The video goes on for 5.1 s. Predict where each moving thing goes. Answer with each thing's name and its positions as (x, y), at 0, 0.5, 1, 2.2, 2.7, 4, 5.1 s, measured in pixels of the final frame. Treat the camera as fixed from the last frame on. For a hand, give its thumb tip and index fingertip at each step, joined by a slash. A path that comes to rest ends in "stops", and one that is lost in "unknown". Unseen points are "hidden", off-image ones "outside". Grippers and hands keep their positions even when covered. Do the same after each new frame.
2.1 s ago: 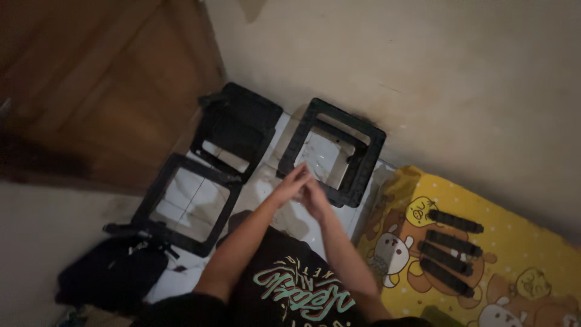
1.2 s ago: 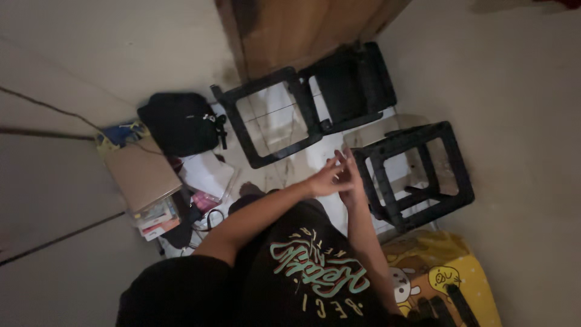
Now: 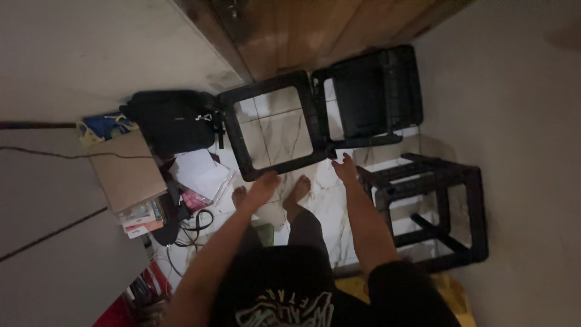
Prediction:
black plastic square frame with legs: (274, 125) (264, 100) (271, 116) (316, 148) (326, 158) (486, 259) outside
left hand: (280, 179)/(276, 173) (308, 166)/(304, 157) (259, 180)/(254, 176) (271, 160)/(271, 165) (273, 159)/(272, 163) (377, 160)/(383, 164) (479, 223)/(480, 224)
right hand: (328, 157)/(345, 145) (314, 132)/(326, 114) (328, 133)/(329, 122) (408, 151)/(411, 149) (427, 136)/(429, 129) outside outside

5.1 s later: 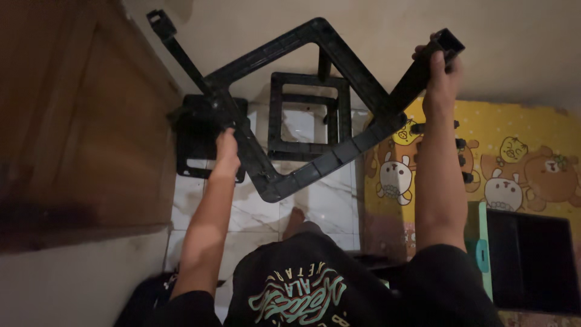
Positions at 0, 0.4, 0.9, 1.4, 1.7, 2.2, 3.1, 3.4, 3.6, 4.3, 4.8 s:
black plastic square frame with legs: (300, 109) (308, 92) (313, 82) (331, 77) (342, 71) (343, 76) (328, 94) (322, 86) (319, 84) (307, 84) (301, 72)
left hand: (233, 125)/(238, 124) (249, 119)/(251, 113) (273, 126)/(267, 122) (287, 119)/(279, 117) (295, 115)/(288, 112) (300, 122)/(287, 117) (277, 147)/(265, 135) (283, 130)/(272, 115) (278, 118)/(263, 104) (272, 95)/(259, 83) (270, 61)/(273, 68)
right hand: (436, 54)/(435, 40) (421, 131)/(410, 126) (348, 147)/(344, 144) (359, 148)/(353, 147) (366, 148)/(362, 147) (374, 146)/(371, 144) (367, 156)/(362, 155) (356, 150)/(352, 147) (347, 154)/(342, 151) (338, 149)/(334, 148) (345, 120)/(339, 123)

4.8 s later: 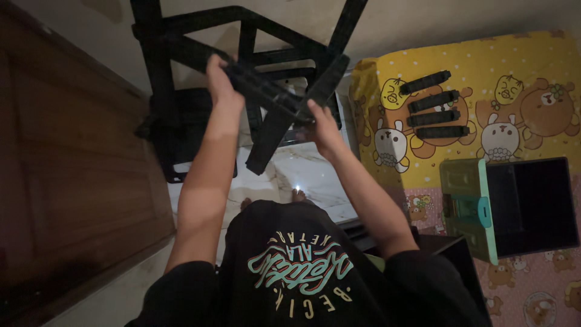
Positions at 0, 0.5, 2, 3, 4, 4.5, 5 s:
black plastic square frame with legs: (254, 59) (241, 46) (295, 91) (280, 94) (280, 90) (277, 80) (273, 86)
left hand: (216, 54)/(223, 60) (221, 29)/(220, 34) (212, 96)/(228, 86) (205, 102)/(217, 102) (218, 99)/(224, 98) (212, 99)/(217, 107) (215, 126)/(216, 130)
right hand: (313, 103)/(309, 105) (323, 76)/(300, 98) (380, 116)/(374, 111) (360, 99)/(350, 105) (349, 96)/(345, 107) (349, 89)/(339, 99) (356, 98)/(348, 102)

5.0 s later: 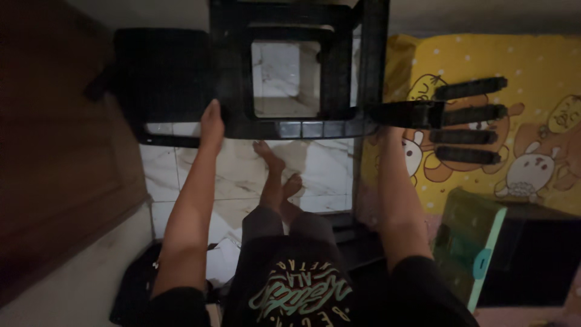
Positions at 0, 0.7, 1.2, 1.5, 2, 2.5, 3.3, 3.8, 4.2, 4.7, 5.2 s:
black plastic square frame with legs: (298, 59) (306, 62) (309, 54) (303, 52) (322, 43) (338, 41) (338, 44) (338, 34) (336, 41) (343, 54) (340, 41)
left hand: (216, 101)/(217, 100) (228, 96)/(232, 98) (242, 88)/(246, 91) (238, 88)/(246, 90) (255, 128)/(242, 108) (258, 120)/(253, 95) (256, 120)/(254, 101) (259, 124)/(256, 103) (256, 124)/(256, 104) (255, 114)/(253, 98) (256, 121)/(253, 101)
right hand: (396, 96)/(384, 97) (286, 142)/(286, 140) (254, 133)/(260, 106) (245, 127)/(252, 87) (260, 126)/(255, 84) (242, 153)/(242, 142) (257, 118)/(258, 116) (249, 114)/(252, 106) (249, 112)/(250, 113) (247, 113)/(250, 105) (257, 116)/(258, 109)

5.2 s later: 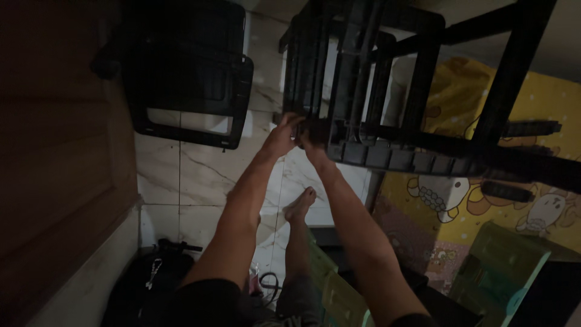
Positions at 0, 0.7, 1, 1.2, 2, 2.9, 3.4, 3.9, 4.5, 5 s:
black plastic square frame with legs: (431, 73) (434, 68) (444, 70) (439, 75) (386, 80) (318, 40) (367, 56) (371, 60) (365, 62) (370, 60)
left hand: (302, 139)/(303, 116) (304, 139)/(304, 115) (302, 139)/(303, 119) (300, 140)/(301, 117) (284, 128)/(277, 115) (342, 155)/(338, 145) (345, 146)/(346, 133) (343, 144)/(345, 130) (342, 139)/(345, 124) (356, 179)/(352, 165)
right hand: (304, 133)/(306, 124) (303, 132)/(303, 127) (304, 125)/(304, 120) (301, 133)/(302, 122) (288, 145)/(291, 134) (369, 176)/(379, 165) (376, 182)/(407, 170) (400, 176)/(416, 165) (386, 181)/(407, 165) (384, 170)/(402, 149)

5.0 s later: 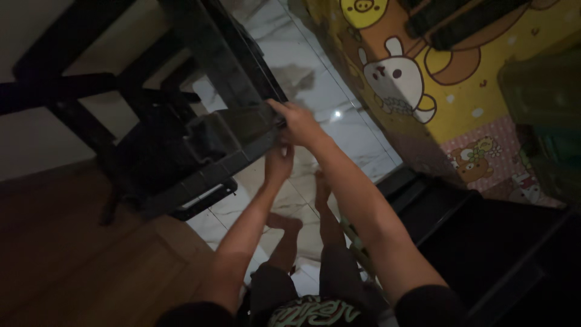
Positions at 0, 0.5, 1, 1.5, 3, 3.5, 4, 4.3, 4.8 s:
black plastic square frame with legs: (145, 82) (151, 85) (155, 93) (145, 91) (179, 77) (175, 77) (169, 66) (165, 59) (183, 103)
left hand: (292, 147)/(282, 137) (285, 127)/(273, 99) (280, 127)/(267, 103) (291, 118)/(272, 82) (311, 76)/(282, 26) (309, 89)/(284, 41) (309, 100)/(285, 49) (309, 98)/(290, 54) (301, 176)/(272, 151)
right hand: (278, 130)/(267, 100) (271, 120)/(275, 97) (291, 143)/(304, 113) (286, 120)/(270, 88) (296, 87)/(296, 68) (292, 91)/(296, 60) (296, 75)/(297, 47) (288, 99)/(293, 63) (300, 153)/(289, 131)

